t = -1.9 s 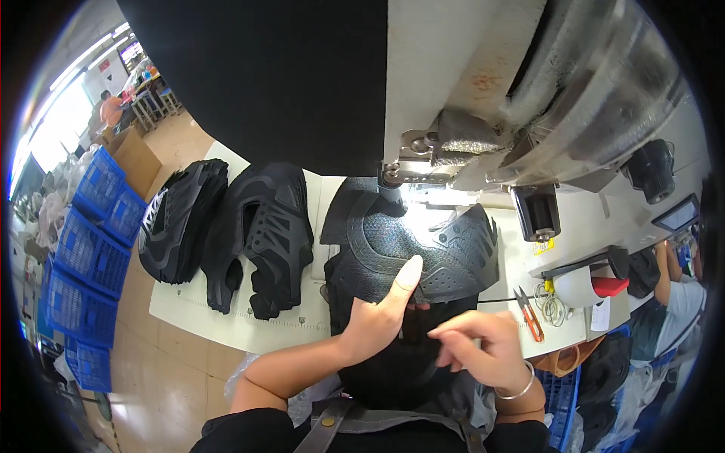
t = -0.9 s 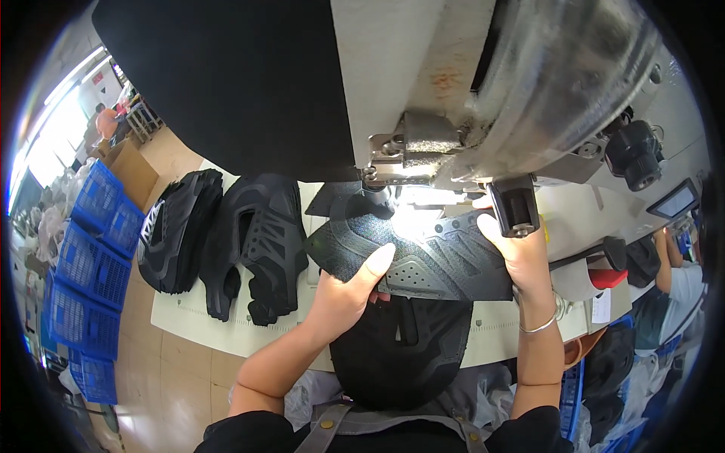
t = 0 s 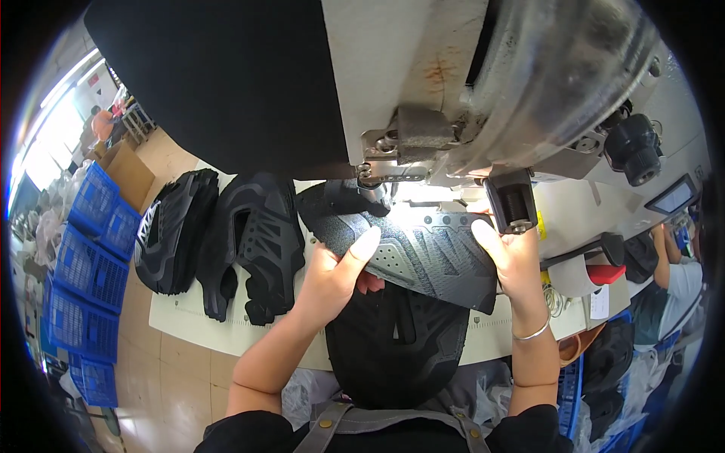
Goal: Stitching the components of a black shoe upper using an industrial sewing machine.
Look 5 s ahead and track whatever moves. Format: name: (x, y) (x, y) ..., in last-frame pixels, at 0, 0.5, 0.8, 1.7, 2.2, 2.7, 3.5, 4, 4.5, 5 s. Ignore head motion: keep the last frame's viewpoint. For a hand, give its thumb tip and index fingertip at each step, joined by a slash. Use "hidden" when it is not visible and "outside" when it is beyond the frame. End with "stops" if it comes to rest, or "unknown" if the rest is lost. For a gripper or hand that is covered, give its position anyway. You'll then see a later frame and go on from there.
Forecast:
black shoe upper: (399, 243) (401, 265) (405, 275) (390, 248) (387, 223) (234, 193) (254, 234) stops
black shoe upper: (398, 332) (398, 332) (398, 332) (398, 332) (398, 332) (398, 332) (398, 332) (408, 325) (403, 287) (409, 283)
left hand: (374, 236)/(381, 248) (420, 299)/(421, 315) (384, 300)/(393, 293) (342, 246)/(345, 244) (343, 204)/(343, 205) (231, 190)/(235, 184) (371, 336)/(352, 283) (367, 311)/(385, 296) (363, 261)/(383, 240) (366, 262)/(381, 249)
right hand: (478, 224)/(474, 210) (465, 262)/(466, 241) (483, 274)/(496, 246) (477, 276)/(480, 248) (480, 239)/(478, 221) (472, 189)/(460, 189) (461, 276)/(465, 244) (465, 292)/(449, 278) (478, 268)/(463, 244) (475, 287)/(473, 257)

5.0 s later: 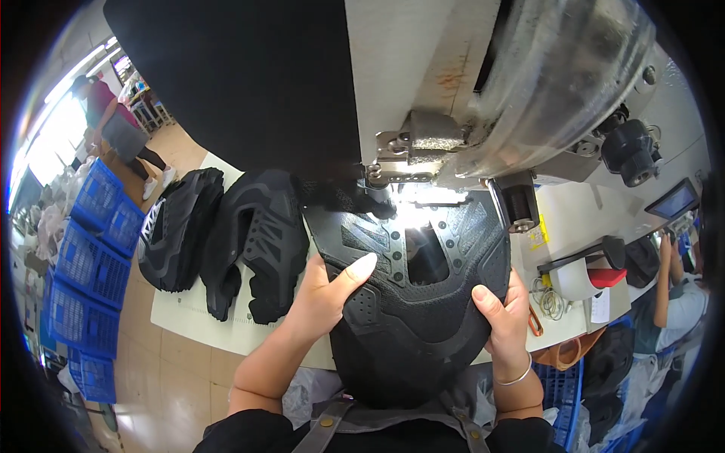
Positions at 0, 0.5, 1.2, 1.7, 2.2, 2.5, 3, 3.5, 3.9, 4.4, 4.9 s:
black shoe upper: (413, 283) (411, 255) (410, 241) (413, 238) (396, 246) (401, 248) (405, 247) (409, 262) (407, 273) (405, 275) (402, 243)
left hand: (371, 262)/(387, 250) (365, 217)/(374, 202) (345, 199)/(369, 201) (411, 287)/(422, 289) (387, 256)/(392, 262) (381, 245)/(384, 249) (373, 228)/(376, 227) (396, 266)/(399, 285) (389, 300)/(395, 292) (351, 287)/(356, 286) (348, 235)/(353, 235)
right hand: (478, 289)/(477, 259) (473, 254)/(467, 243) (447, 257)/(441, 261) (428, 297)/(416, 310) (485, 238)/(483, 222) (493, 230)/(493, 210) (490, 237)/(487, 211) (479, 268)/(482, 241) (499, 295)/(506, 266) (479, 311)/(483, 287) (488, 259)/(481, 249)

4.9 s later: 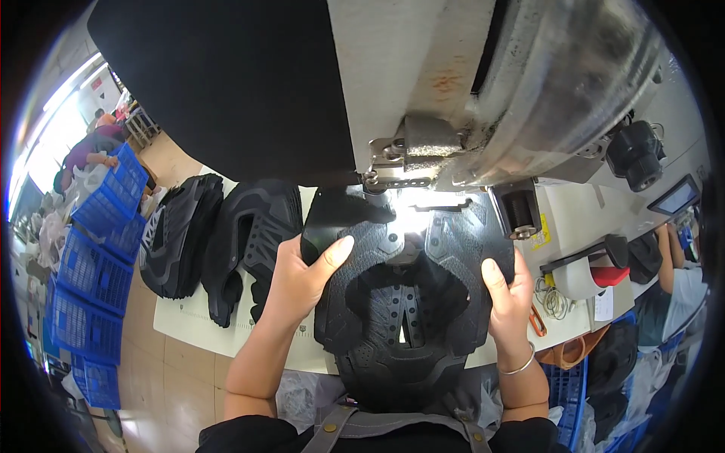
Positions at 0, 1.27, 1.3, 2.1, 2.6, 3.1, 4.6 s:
black shoe upper: (402, 247) (252, 238) (252, 238) (261, 239) stops
black shoe upper: (401, 323) (401, 323) (401, 323) (401, 323) (408, 319) (416, 328) (415, 245)
left hand: (348, 240)/(353, 240) (211, 258)/(203, 247) (211, 259)/(202, 246) (380, 337)/(353, 264) (380, 339)/(354, 262) (369, 315)/(389, 304) (375, 233)/(385, 237)
right hand: (490, 261)/(482, 250) (464, 255)/(462, 240) (464, 263)/(465, 245) (459, 272)/(466, 248) (455, 299)/(457, 276) (473, 298)/(459, 277) (470, 249)/(466, 248)

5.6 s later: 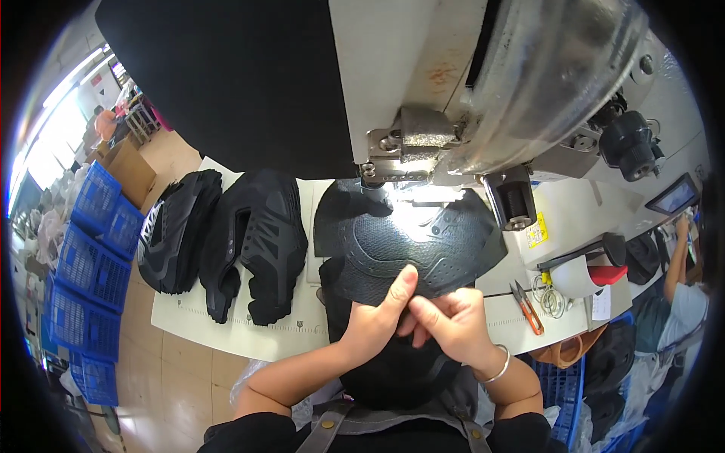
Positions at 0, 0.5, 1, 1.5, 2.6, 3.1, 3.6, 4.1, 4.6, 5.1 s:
black shoe upper: (408, 238) (399, 248) (400, 244) (399, 248) (401, 277) (399, 248) (393, 223) (271, 193) (241, 227) (255, 239)
left hand: (406, 276)/(410, 282) (384, 261)/(386, 262) (375, 247)/(379, 245) (371, 240)/(379, 265) (349, 297)/(354, 288) (342, 248)/(345, 245) (343, 201)/(342, 201) (261, 165)/(259, 144) (199, 236)/(192, 221) (212, 259)/(199, 238)
right hand: (411, 309)/(404, 321) (478, 226)/(476, 202) (482, 213)/(479, 193) (480, 233)/(478, 215) (459, 318)/(463, 288) (476, 282)/(473, 263) (479, 241)/(474, 224) (468, 190)/(459, 187) (468, 296)/(460, 284) (458, 305)/(471, 273)

